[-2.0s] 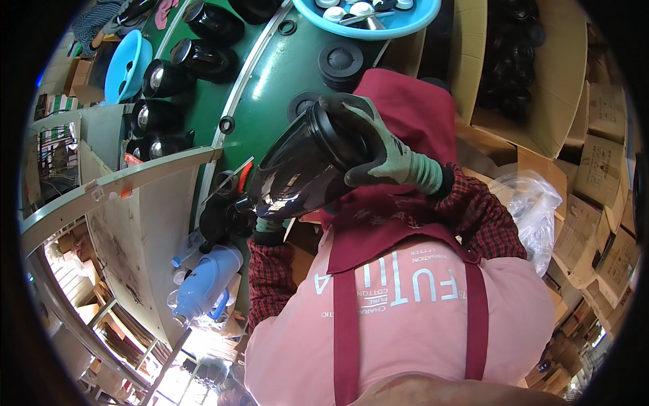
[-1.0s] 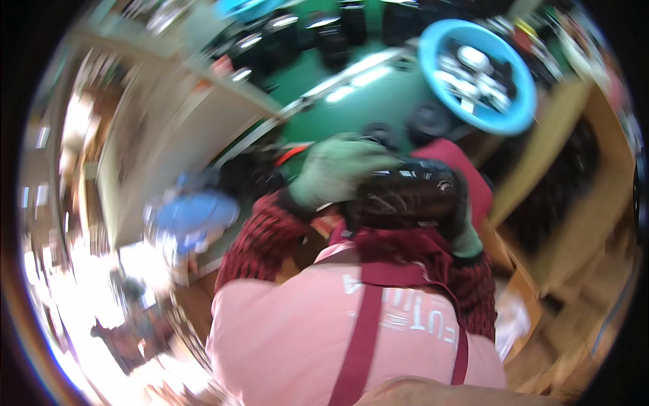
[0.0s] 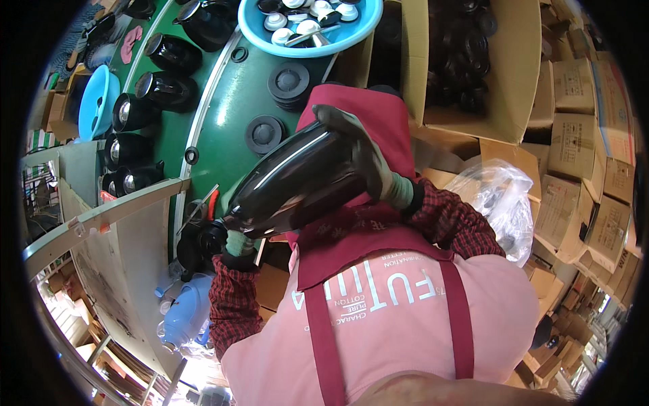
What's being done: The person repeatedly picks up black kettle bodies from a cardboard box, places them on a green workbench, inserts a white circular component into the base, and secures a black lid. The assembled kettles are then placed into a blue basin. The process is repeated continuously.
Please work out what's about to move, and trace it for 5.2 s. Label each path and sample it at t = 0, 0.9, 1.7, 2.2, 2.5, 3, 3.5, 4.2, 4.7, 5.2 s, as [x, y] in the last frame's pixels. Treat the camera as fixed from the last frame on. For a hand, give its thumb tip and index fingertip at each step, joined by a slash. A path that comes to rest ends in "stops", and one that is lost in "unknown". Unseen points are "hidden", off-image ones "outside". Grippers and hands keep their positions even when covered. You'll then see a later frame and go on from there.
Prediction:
black kettle: [299, 181] [321, 155] [353, 171] [351, 169] [355, 172] [361, 146] [375, 139] [366, 134] [369, 140] [361, 133]
metal socket wrench: [310, 35] [310, 35] [310, 35] [310, 35] [310, 35] [310, 35] [310, 35] [310, 35] [299, 44] [313, 22]
left hand: [262, 191]/[248, 164] [279, 165]/[275, 129] [377, 207]/[343, 179] [376, 210]/[308, 147] [377, 204]/[350, 165] [359, 188]/[353, 159] [385, 190]/[333, 110] [371, 163]/[359, 115] [379, 166]/[366, 122] [360, 159]/[344, 110]
right hand: [353, 151]/[322, 117] [373, 128]/[348, 111] [393, 132]/[346, 136] [386, 137]/[343, 142] [396, 133]/[347, 132] [407, 118]/[356, 112] [396, 125]/[370, 109] [342, 88]/[347, 88] [309, 53]/[302, 41] [318, 36]/[316, 21]

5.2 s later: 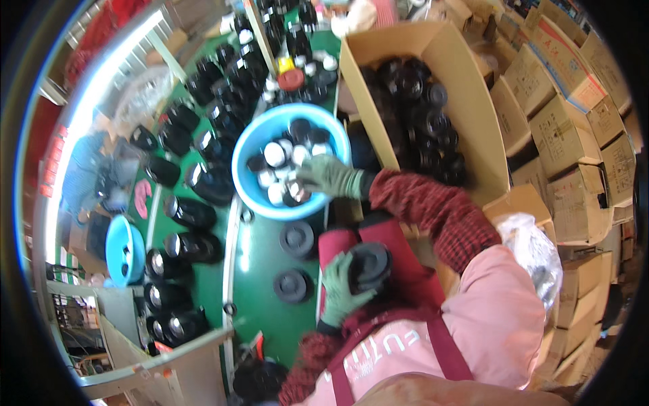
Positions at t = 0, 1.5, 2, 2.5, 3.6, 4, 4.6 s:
black kettle: [368, 267] [367, 279] [359, 276] [361, 283] [368, 293] [372, 286] [382, 273]
metal socket wrench: [298, 186] [367, 271] [343, 273] [338, 273] [364, 283] [369, 274] [298, 171]
left hand: [374, 287]/[349, 254] [364, 243]/[371, 227] [332, 248]/[328, 240] [338, 278]/[335, 266] [357, 278]/[371, 269] [364, 264]/[378, 249] [386, 303]/[373, 265]
right hand: [307, 190]/[301, 176] [353, 322]/[343, 319] [332, 248]/[328, 241] [326, 262]/[330, 256] [368, 304]/[376, 301] [375, 288]/[387, 290] [319, 174]/[307, 166]

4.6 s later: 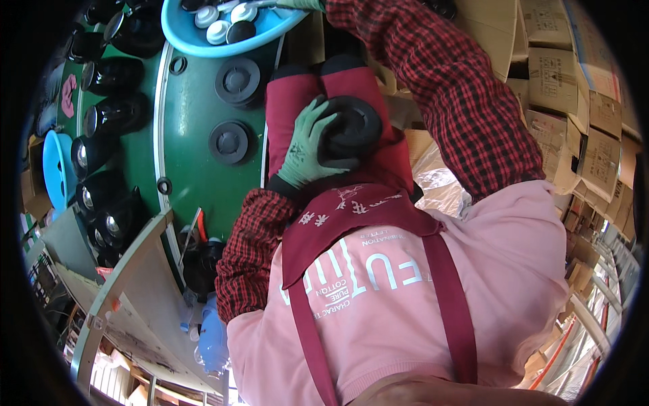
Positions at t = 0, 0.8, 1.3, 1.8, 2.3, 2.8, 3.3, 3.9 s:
black kettle: [348, 129] [180, 123] [181, 124] [190, 132] [181, 130] [183, 124] stops
black and white kettle lid: hidden outside outside outside [195, 103] [171, 119] stops
left hand: [349, 168]/[338, 117] [171, 139]/[165, 144] [167, 141]/[153, 139] [178, 137]/[160, 138] [185, 139]/[151, 128] [173, 120]/[135, 112] [178, 120]/[146, 111] [176, 129]/[140, 104]
right hand: [275, 7]/outside [199, 126]/[201, 108] outside outside [227, 88]/[212, 96] [199, 134]/[200, 99] [194, 138]/[194, 111] [194, 139]/[192, 110]

